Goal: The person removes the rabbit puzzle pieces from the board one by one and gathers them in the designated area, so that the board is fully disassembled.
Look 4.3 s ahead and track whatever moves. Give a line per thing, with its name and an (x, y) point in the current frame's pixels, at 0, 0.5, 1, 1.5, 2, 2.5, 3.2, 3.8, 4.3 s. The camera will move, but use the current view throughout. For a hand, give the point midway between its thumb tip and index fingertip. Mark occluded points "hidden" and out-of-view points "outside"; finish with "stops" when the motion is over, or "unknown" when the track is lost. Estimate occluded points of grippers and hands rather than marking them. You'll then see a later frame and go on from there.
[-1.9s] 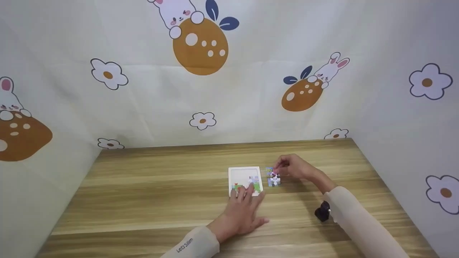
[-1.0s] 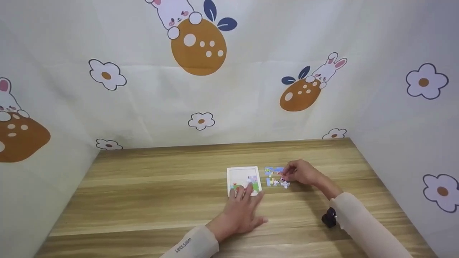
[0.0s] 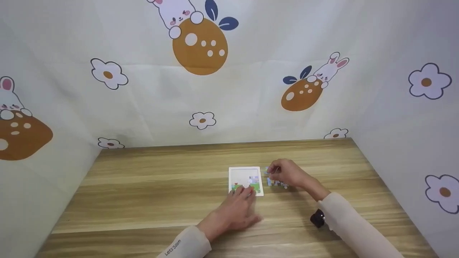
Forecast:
pale blue puzzle piece: (254, 179) (254, 179) (254, 179) (253, 179) (253, 178) (264, 171) (290, 175) (298, 183) (298, 182)
right hand: (267, 178) (255, 180) (254, 182) (254, 181) (254, 178) (264, 170) (292, 174) (298, 181) (298, 184)

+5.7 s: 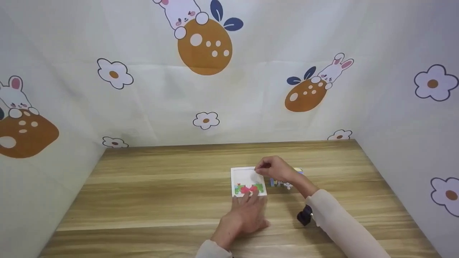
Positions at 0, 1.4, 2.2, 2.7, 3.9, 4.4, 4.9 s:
green corner puzzle piece with orange spot: (238, 188) (239, 188) (238, 188) (250, 180) (278, 195) stops
right hand: (253, 173) (239, 184) (237, 185) (250, 176) (275, 192) (275, 195) (271, 185)

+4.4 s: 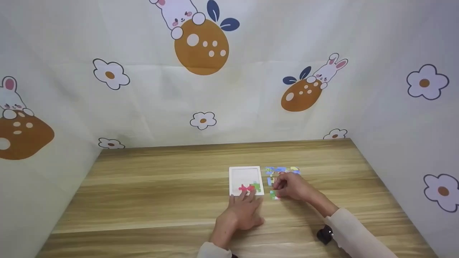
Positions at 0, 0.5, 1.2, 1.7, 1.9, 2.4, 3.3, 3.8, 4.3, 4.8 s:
red puzzle piece: (245, 188) (245, 188) (245, 188) (244, 188) (244, 188) (244, 189) (259, 179) (280, 183) (287, 192) (285, 194)
right hand: (272, 194) (268, 184) (248, 180) (243, 188) (245, 187) (245, 187) (261, 177) (282, 181) (288, 190) (287, 194)

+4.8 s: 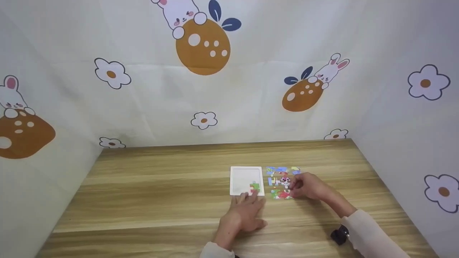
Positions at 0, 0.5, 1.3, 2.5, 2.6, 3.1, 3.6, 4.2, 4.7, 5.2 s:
green and red corner puzzle piece: (255, 187) (255, 187) (255, 187) (255, 188) (254, 187) (254, 183) (256, 182) (276, 183) (299, 185) (305, 195)
right hand: (288, 194) (290, 195) (288, 194) (251, 189) (250, 189) (250, 184) (254, 179) (274, 178) (296, 182) (301, 191)

